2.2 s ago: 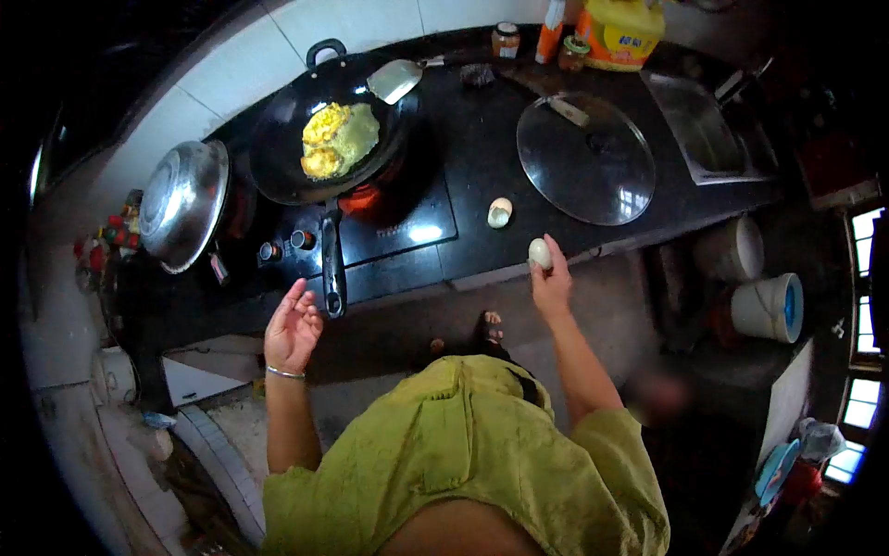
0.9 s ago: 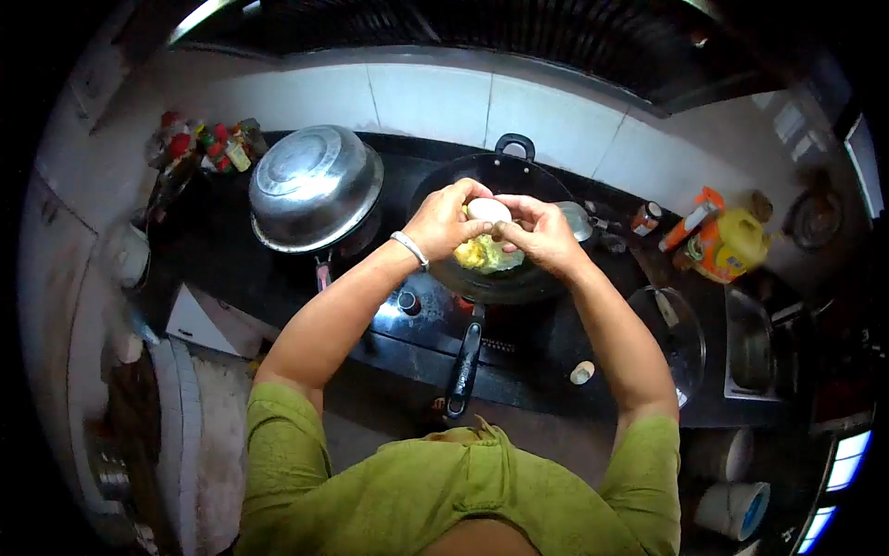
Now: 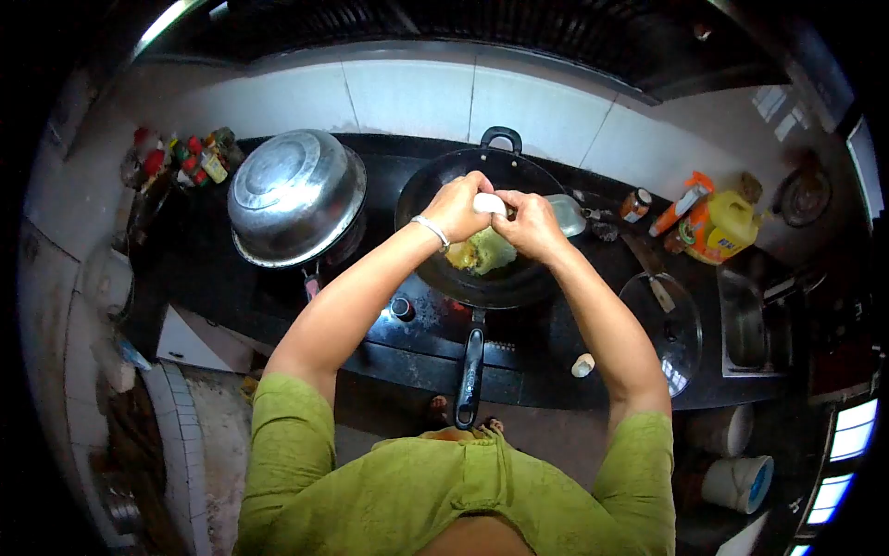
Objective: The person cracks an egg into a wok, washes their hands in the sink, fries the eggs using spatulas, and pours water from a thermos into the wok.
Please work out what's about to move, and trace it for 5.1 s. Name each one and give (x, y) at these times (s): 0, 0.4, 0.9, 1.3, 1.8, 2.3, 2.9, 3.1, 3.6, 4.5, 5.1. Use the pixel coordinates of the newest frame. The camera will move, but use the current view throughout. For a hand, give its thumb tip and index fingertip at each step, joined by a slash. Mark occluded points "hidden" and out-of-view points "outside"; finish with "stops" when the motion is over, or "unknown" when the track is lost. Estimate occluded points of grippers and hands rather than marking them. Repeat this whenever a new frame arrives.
white egg: (489, 204) (495, 207) (497, 206) (501, 204) (496, 201) (496, 204) (479, 175) (483, 170) (504, 180) stops
left hand: (489, 214)/(486, 192) (494, 220)/(495, 197) (497, 217)/(498, 193) (500, 214)/(502, 191) (490, 213)/(500, 192) (485, 213)/(498, 194) (475, 188)/(481, 163) (478, 184)/(484, 158) (496, 193)/(509, 169) stops
right hand: (493, 217)/(494, 198) (499, 218)/(499, 201) (499, 216)/(502, 199) (505, 216)/(508, 197) (517, 217)/(510, 194) (519, 211)/(510, 200) (540, 205)/(537, 174) (533, 219)/(529, 184) (534, 211)/(513, 185) (530, 225)/(514, 192) (531, 230)/(513, 201)

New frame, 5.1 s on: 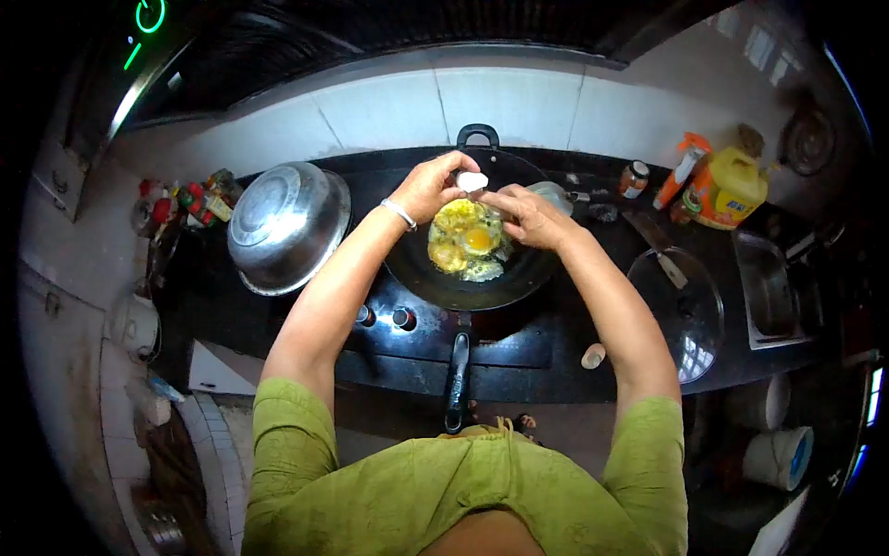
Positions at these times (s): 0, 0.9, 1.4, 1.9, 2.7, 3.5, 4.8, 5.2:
left hand: (466, 194)/(474, 171) (460, 194)/(468, 171) (465, 196)/(474, 172) (470, 191)/(480, 167) (459, 180)/(467, 155) (475, 189)/(490, 166) (470, 207)/(491, 176) (465, 206)/(490, 177)
right hand: (507, 225)/(481, 198) (504, 224)/(476, 195) (504, 219)/(481, 190) (506, 214)/(483, 188) (510, 212)/(482, 178) (502, 216)/(476, 189) (504, 218)/(481, 190) (503, 227)/(484, 194)

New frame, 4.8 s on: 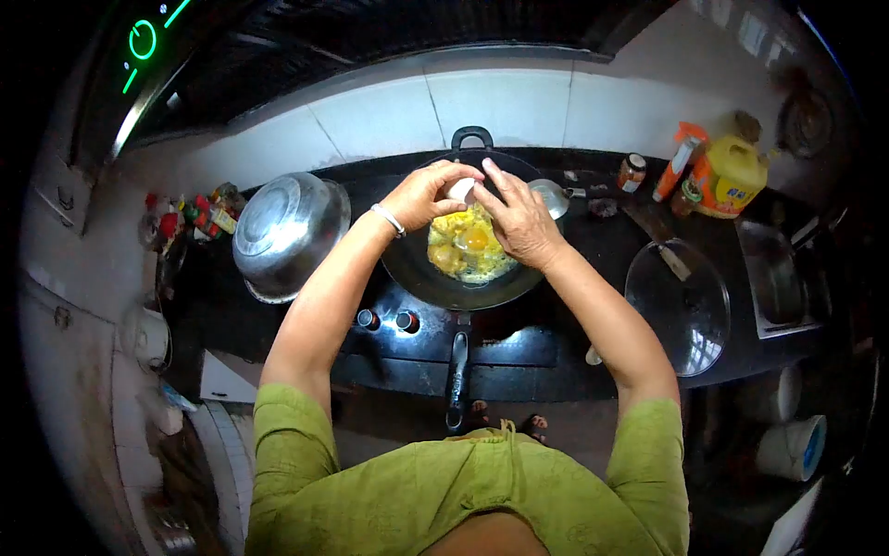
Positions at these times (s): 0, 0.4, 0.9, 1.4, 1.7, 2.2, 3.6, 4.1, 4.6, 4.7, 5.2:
white egg: (461, 190) (463, 188) (471, 186) (472, 180) (471, 167) (464, 178) hidden (571, 383) (442, 499) (428, 514) hidden
empty eggshell: (593, 356) (593, 356) (593, 356) (593, 356) (593, 356) (593, 356) (587, 351) (584, 364) (439, 491) (416, 513) outside
left hand: (462, 207)/(481, 176) (457, 207)/(480, 177) (464, 203)/(489, 173) (466, 199)/(489, 168) (462, 185)/(482, 155) (467, 186)/(463, 160) (575, 423)/(577, 406) (582, 397)/(572, 363) (455, 504)/(423, 488) (440, 519)/(412, 508) outside
right hand: (497, 217)/(471, 191) (496, 226)/(475, 194) (494, 221)/(468, 189) (513, 208)/(485, 183) (521, 209)/(498, 195) (536, 223)/(527, 186) (594, 361)/(588, 339) (578, 379)/(578, 352) (435, 498)/(428, 482) (413, 522)/(407, 504) outside

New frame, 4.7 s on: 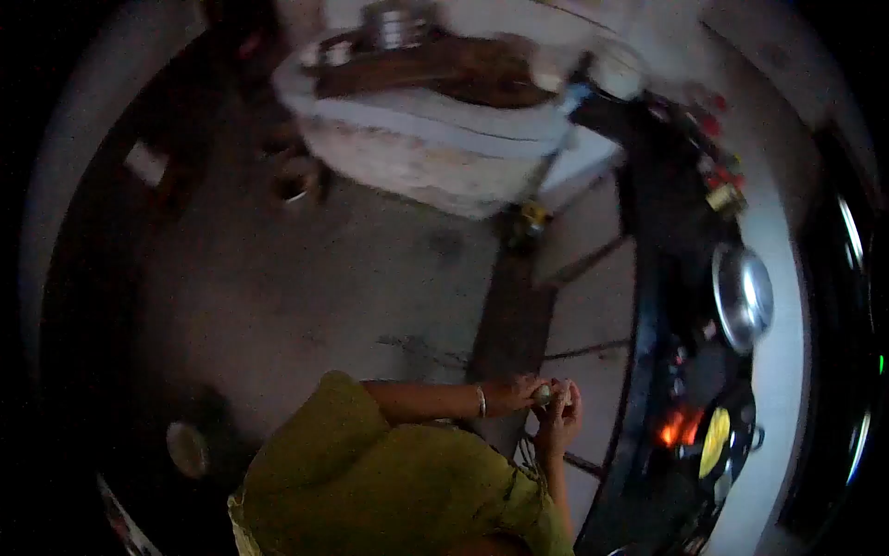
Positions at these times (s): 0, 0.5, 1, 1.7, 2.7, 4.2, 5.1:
empty eggshell: (564, 393) (346, 230) (243, 171) hidden hidden hidden hidden
left hand: (534, 407)/(548, 379) (344, 252)/(344, 234) (257, 186)/(238, 174) (200, 152)/(197, 147) (247, 55)/(254, 55) (262, 164)/(270, 168) (297, 351)/(298, 365)
right hand: (562, 393)/(567, 381) (337, 233)/(347, 219) (245, 170)/(245, 162) (198, 138)/(199, 146) (247, 52)/(252, 51) (194, 207)/(202, 211) (225, 389)/(233, 390)

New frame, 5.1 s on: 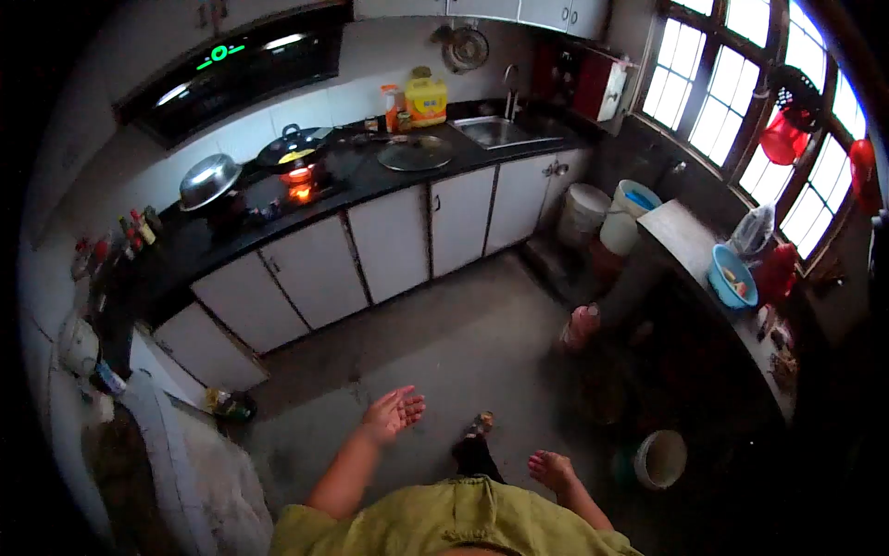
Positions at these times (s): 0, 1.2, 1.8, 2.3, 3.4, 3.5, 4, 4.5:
left hand: (398, 391)/(411, 388) (471, 118)/(481, 124) (479, 132)/(485, 139) (481, 148)/(482, 149) (491, 138)/(495, 138) (487, 147)/(490, 147) (489, 136)/(494, 140) (484, 130)/(487, 139)
right hand: (542, 451)/(537, 451) (520, 138)/(515, 142) (508, 141)/(509, 143) (486, 144)/(485, 144) (491, 159)/(491, 160) (489, 155)/(487, 158) (487, 128)/(482, 136) (502, 110)/(494, 115)

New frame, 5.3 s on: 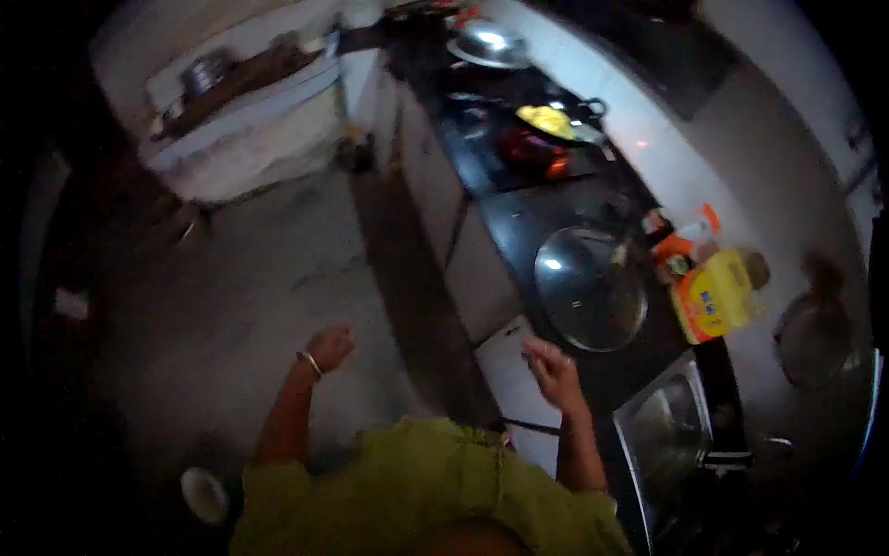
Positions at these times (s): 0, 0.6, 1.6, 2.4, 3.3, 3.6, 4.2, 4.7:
metal spatula: (593, 136) (593, 136) (593, 136) (593, 136) (593, 136) (593, 136) (593, 136) (601, 164)
left hand: (353, 344)/(347, 327) (216, 329)/(214, 319) (233, 237)/(228, 241) (329, 132)/(340, 133) (342, 221)/(338, 230) (390, 177)/(390, 184) (369, 180)/(368, 186) (361, 200)/(363, 204)
right hand: (534, 361)/(530, 347) (319, 218)/(306, 213) (332, 196)/(337, 194) (332, 139)/(322, 146) (472, 202)/(474, 198) (482, 248)/(488, 256) (613, 186)/(610, 190) (638, 191)/(630, 190)

